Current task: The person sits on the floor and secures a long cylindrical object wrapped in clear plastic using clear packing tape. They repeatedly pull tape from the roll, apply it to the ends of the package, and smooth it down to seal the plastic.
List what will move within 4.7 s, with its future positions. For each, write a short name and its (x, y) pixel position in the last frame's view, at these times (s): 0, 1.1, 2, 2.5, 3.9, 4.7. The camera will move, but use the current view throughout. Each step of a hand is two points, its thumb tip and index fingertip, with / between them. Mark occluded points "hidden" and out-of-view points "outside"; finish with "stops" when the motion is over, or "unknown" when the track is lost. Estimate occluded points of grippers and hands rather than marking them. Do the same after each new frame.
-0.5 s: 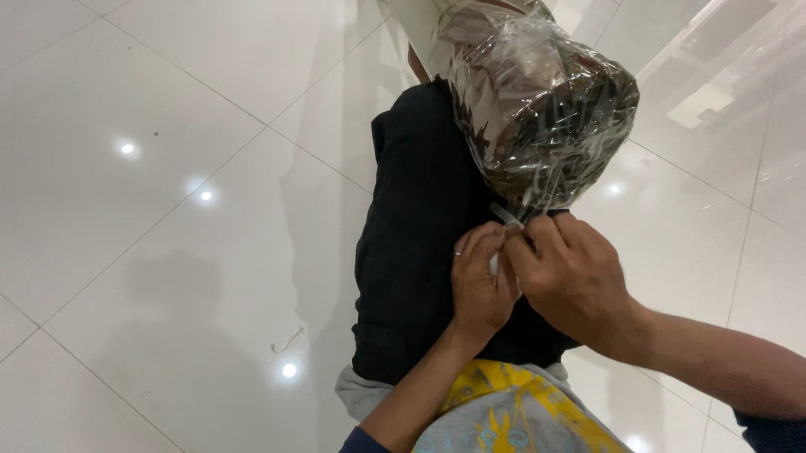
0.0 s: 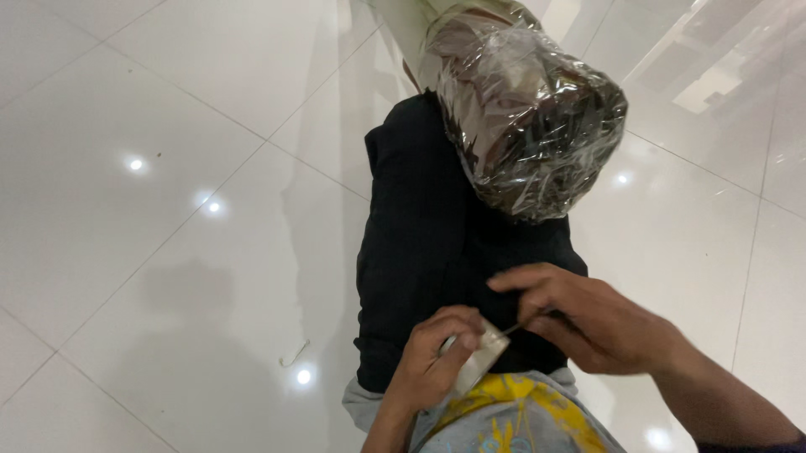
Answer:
roll of clear packing tape: (476, 354) (555, 303) (498, 282) (478, 235) (499, 237) (487, 298)
thin metal cutter blade: (513, 328) (601, 301) (601, 301) (601, 301) (543, 264) (598, 242)
left hand: (476, 333)/(478, 340) (571, 284)/(556, 287) outside/(490, 23) (514, 2)/outside (514, 236)/(510, 229) (488, 288)/(491, 283)
right hand: (531, 305)/(529, 297) (554, 287)/(586, 257) (483, 315)/(503, 278) (450, 255)/(463, 232) (581, 296)/(576, 279) (557, 298)/(549, 287)

